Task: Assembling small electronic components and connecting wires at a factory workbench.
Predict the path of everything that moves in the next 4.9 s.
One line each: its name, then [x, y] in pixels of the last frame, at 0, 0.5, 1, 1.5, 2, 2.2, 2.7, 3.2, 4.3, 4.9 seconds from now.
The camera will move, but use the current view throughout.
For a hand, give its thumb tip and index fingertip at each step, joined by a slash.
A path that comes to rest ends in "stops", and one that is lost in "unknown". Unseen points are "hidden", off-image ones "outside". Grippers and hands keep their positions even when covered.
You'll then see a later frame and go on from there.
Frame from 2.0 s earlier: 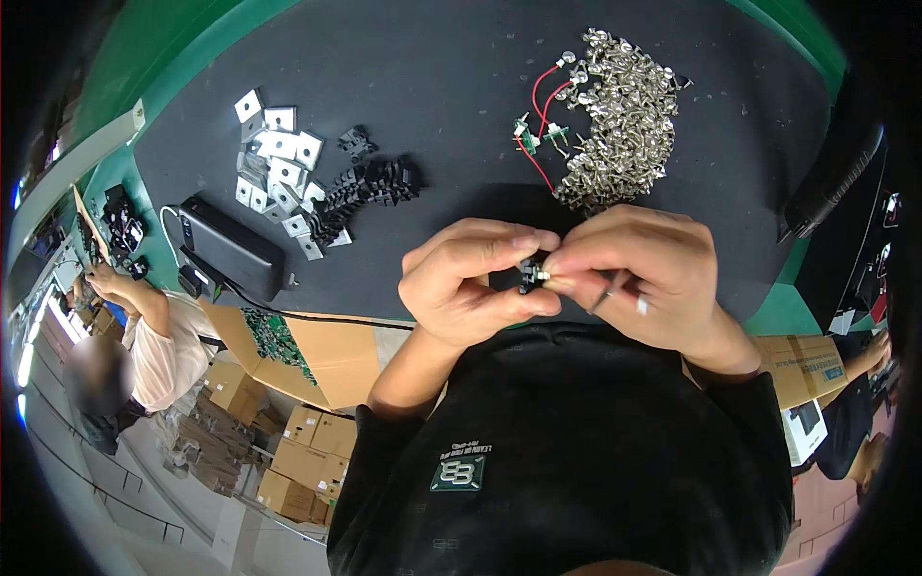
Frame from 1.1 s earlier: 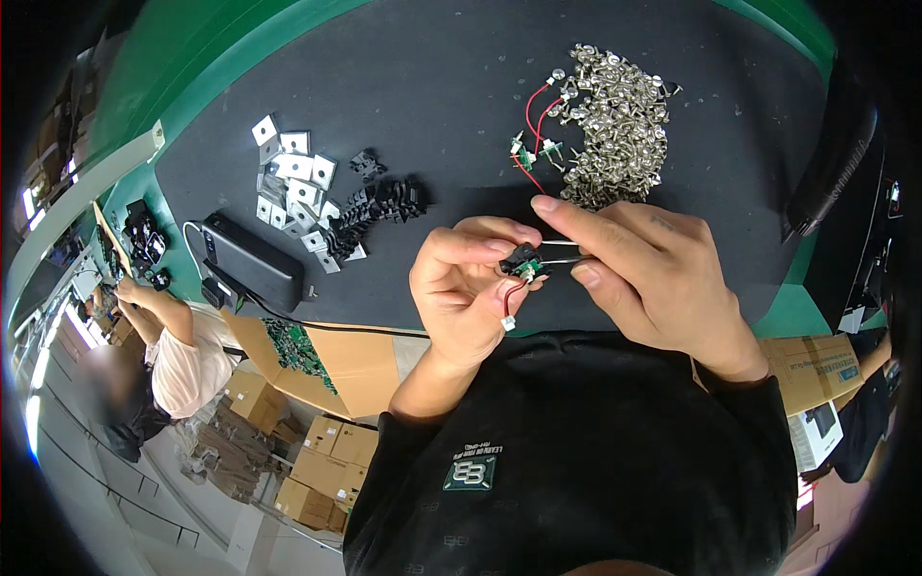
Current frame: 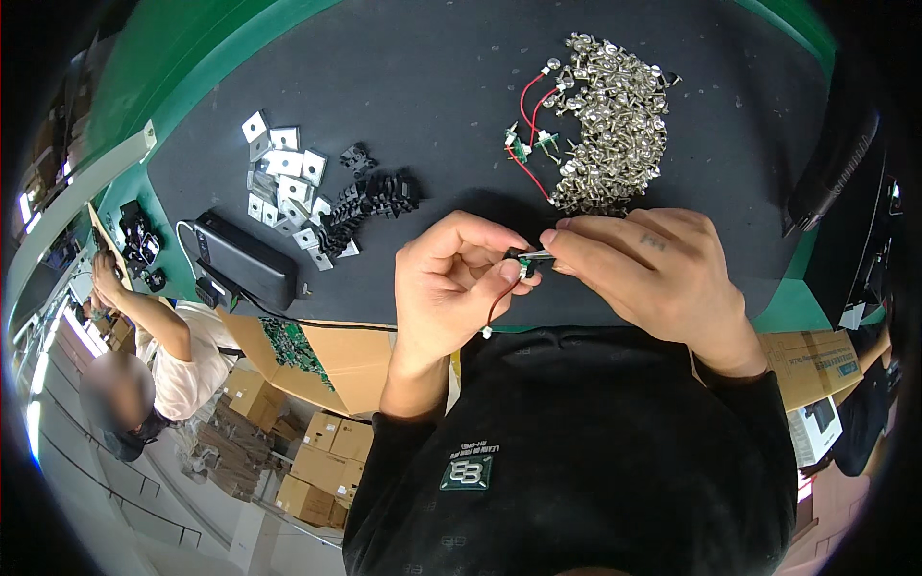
metal tweezers: [543, 255] [546, 264] [551, 258] [550, 261] [545, 269] [547, 266] [596, 271] [594, 258] [618, 246] [610, 261]
black plastic socket housing: [520, 259] [524, 266] [519, 265] [526, 265] [524, 273] [525, 271] [551, 272] [555, 267] [549, 257] [556, 248]
small green circuit board with red wire: [526, 268] [530, 273] [526, 273] [532, 275] [530, 280] [530, 278] [558, 281] [562, 276] [557, 263] [560, 256]
left hand: [515, 258]/[514, 236] [521, 272]/[517, 250] [516, 270]/[511, 249] [522, 272]/[517, 253] [522, 277]/[523, 259] [521, 276]/[519, 257] [552, 279]/[546, 259] [559, 276]/[548, 251] [545, 268]/[536, 239] [549, 260]/[539, 238]
right hand: [580, 268]/[569, 238] [589, 272]/[578, 246] [600, 268]/[576, 243] [595, 270]/[574, 243] [592, 276]/[576, 253] [591, 272]/[585, 252] [591, 276]/[582, 256] [588, 266]/[591, 250] [584, 261]/[582, 237] [587, 262]/[582, 232]

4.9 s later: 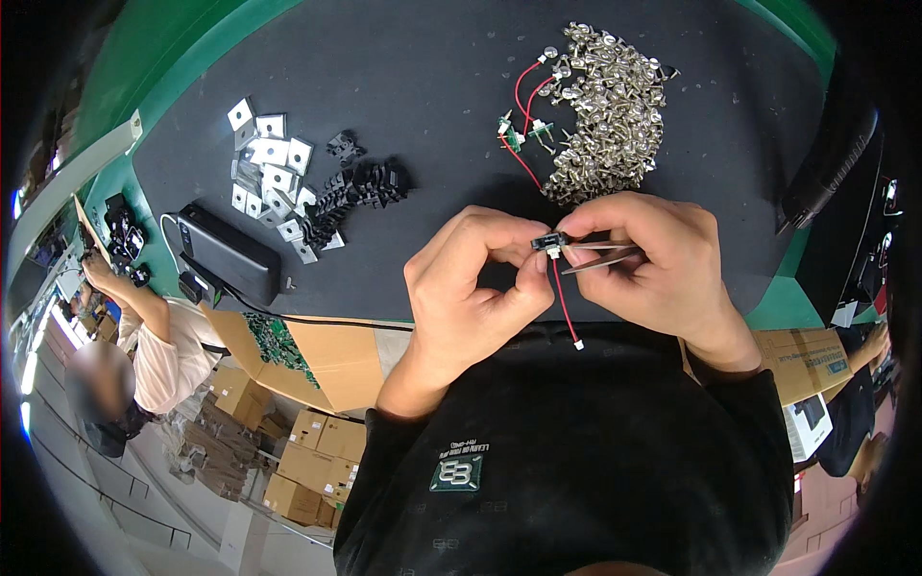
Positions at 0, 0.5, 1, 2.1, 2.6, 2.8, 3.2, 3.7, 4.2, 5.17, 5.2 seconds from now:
metal tweezers: [605, 255] [601, 249] [625, 235] [621, 240] [620, 241] [589, 243] hidden [881, 339] [483, 170] hidden hidden
black plastic socket housing: hidden hidden hidden hidden hidden hidden hidden hidden [415, 192] [528, 351] [529, 351]
left hand: [541, 253]/[532, 230] [545, 250]/[536, 233] [545, 255]/[544, 225] [538, 248]/[541, 223] [539, 248]/[546, 230] [527, 262]/[500, 192] [325, 228]/[317, 192] [429, 189]/[384, 126] [423, 207]/[386, 176] [510, 379]/[518, 341] [514, 372]/[524, 338]

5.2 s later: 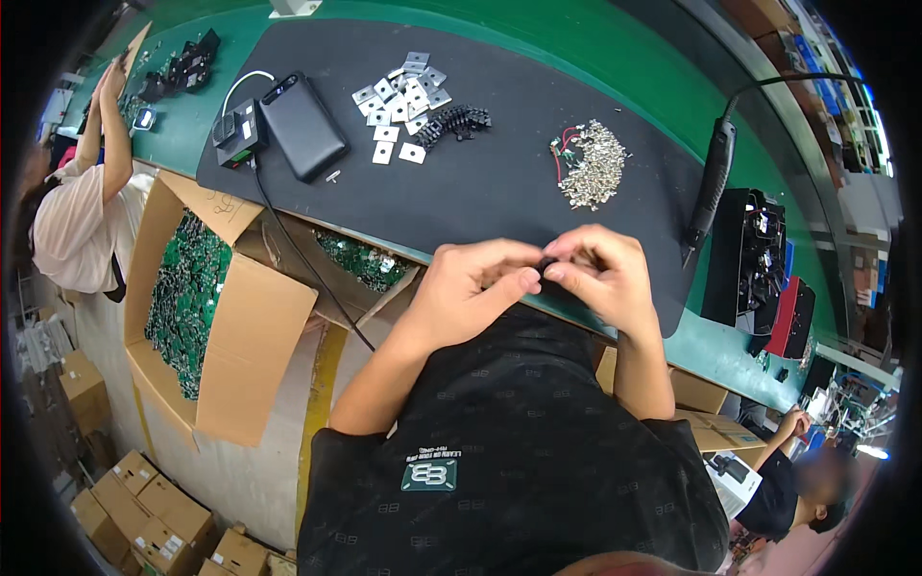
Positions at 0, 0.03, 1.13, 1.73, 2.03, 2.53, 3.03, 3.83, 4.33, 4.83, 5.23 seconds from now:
metal tweezers: hidden hidden [597, 162] [660, 181] [621, 209] [624, 213] [616, 220] [577, 204] [557, 212] stops
black plastic socket housing: [545, 266] [544, 269] [536, 192] [574, 182] [572, 190] [573, 194] [574, 208] [544, 195] [539, 204] [531, 215] [530, 217]
small green circuit board with red wire: hidden hidden [568, 161] [618, 178] [589, 188] [586, 190] [581, 205] [546, 201] [541, 210] [535, 221] [534, 223]
left hand: [533, 279]/[539, 256] [533, 280]/[540, 261] [536, 210]/[539, 177] [572, 197]/[576, 165] [569, 207]/[572, 170] [569, 209]/[574, 173] [569, 217]/[576, 187] [532, 195]/[537, 176] [533, 202]/[534, 193] [525, 218]/[529, 204] [525, 224]/[530, 205]
right hand: [550, 274]/[555, 255] [549, 277]/[552, 257] [570, 167]/[576, 151] [613, 187]/[618, 160] [595, 197]/[598, 171] [595, 207]/[604, 183] [590, 209]/[598, 197] [577, 217]/[577, 184] [571, 231]/[565, 194] [572, 227]/[566, 202] [574, 231]/[566, 206]

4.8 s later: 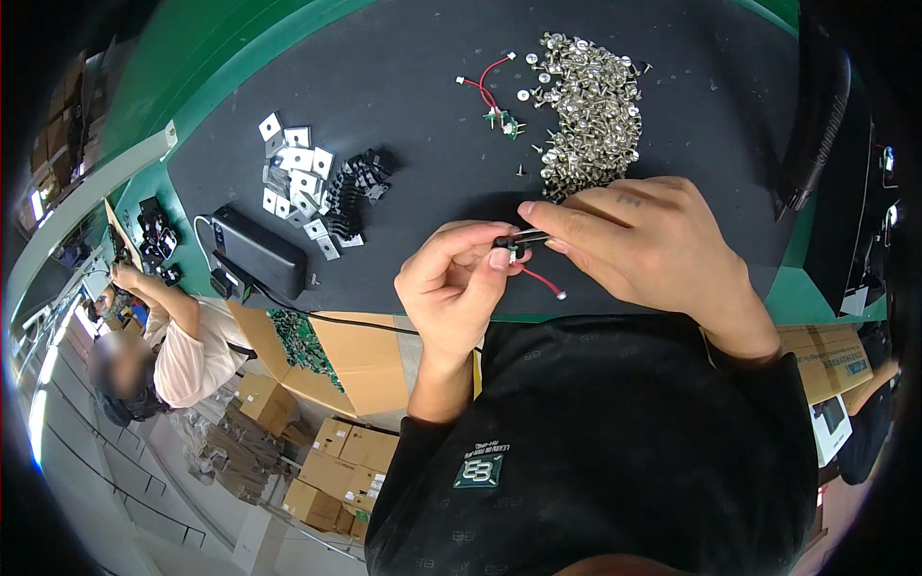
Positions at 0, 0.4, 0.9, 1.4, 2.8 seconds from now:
metal tweezers: [534, 236] [532, 238] [534, 240] [526, 253] [578, 234]
black plastic socket housing: [507, 243] [508, 244] [512, 245] [507, 257] [537, 228]
small green circuit board with red wire: [514, 252] [517, 251] [521, 252] [516, 262] [540, 235]
left hand: [501, 251]/[499, 231] [505, 255]/[501, 229] [511, 254]/[508, 229] [510, 258]/[509, 242] [519, 234]/[520, 214]
right hand: [569, 241]/[546, 215] [576, 241]/[549, 216] [579, 244]/[562, 220] [573, 255]/[575, 241] [560, 243]/[564, 217]

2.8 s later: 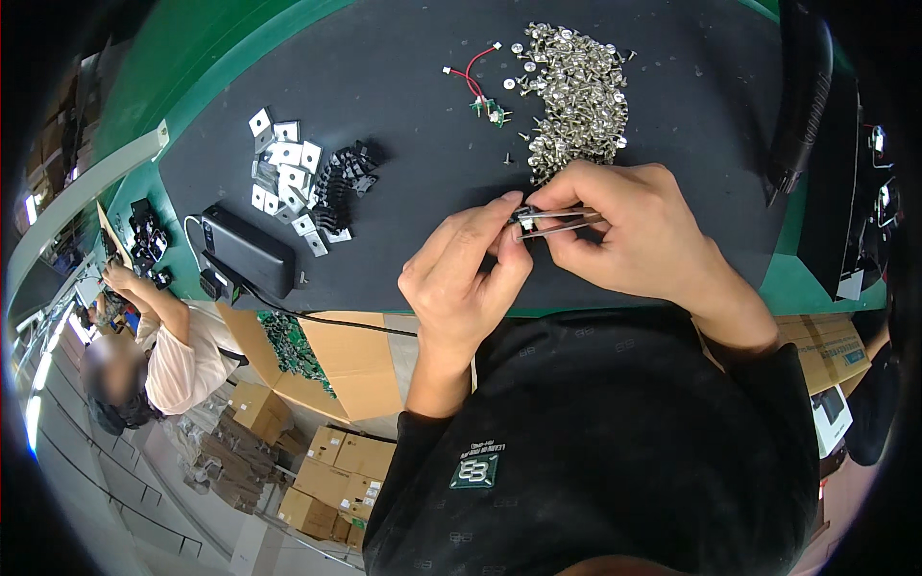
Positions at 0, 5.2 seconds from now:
metal tweezers: [566, 220] [598, 73]
small green circuit board with red wire: [497, 115] [555, 107]
small green circuit board with red wire: [481, 105] [503, 98]
right hand: [548, 230]/[551, 204] [543, 135]/[533, 91]

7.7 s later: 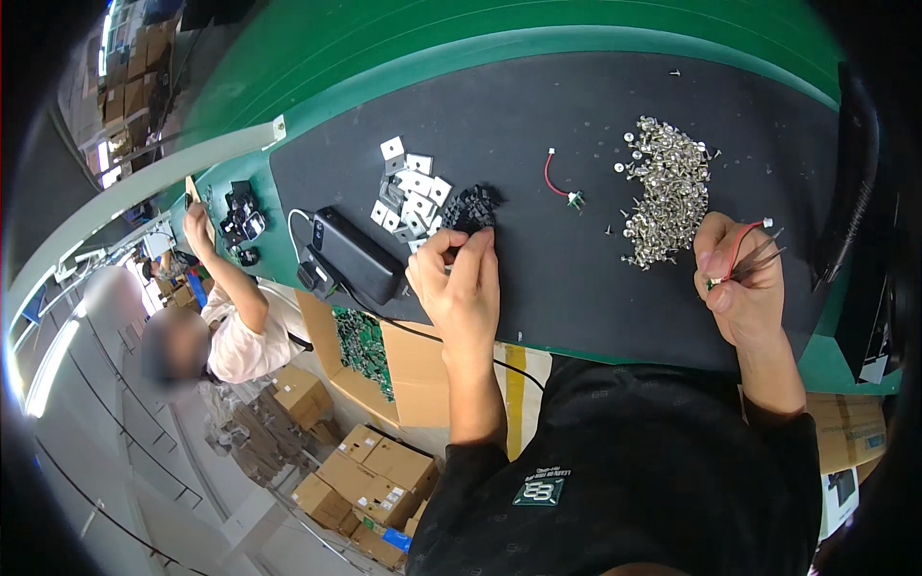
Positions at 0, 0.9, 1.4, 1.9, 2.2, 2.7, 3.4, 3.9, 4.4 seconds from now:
metal tweezers: [753, 261] [746, 262] [740, 255] [726, 281] [723, 287] [725, 287] [716, 287] [717, 284] [689, 286]
black plastic socket housing: [452, 255] [524, 272] [649, 270] [653, 276] [646, 282] [650, 281] [648, 293] [650, 297] [637, 286]
small green circuit board with red wire: [716, 282] [693, 263] [687, 267] [672, 279] [662, 280] [663, 282] [658, 292] [659, 294] [647, 287]
left hand: [483, 244]/[482, 234] [538, 272]/[521, 266] [649, 286]/[650, 249] [644, 294]/[654, 242] [648, 305]/[654, 250] [649, 317]/[646, 252] [660, 327]/[647, 263] [665, 321]/[648, 259] [644, 295]/[641, 256]
right hand: [708, 305]/[712, 273] [685, 277]/[690, 246] [684, 282]/[688, 251] [677, 290]/[681, 268] [671, 292]/[677, 272] [671, 295]/[674, 273] [670, 299]/[668, 279] [672, 299]/[670, 281] [659, 301]/[659, 266]

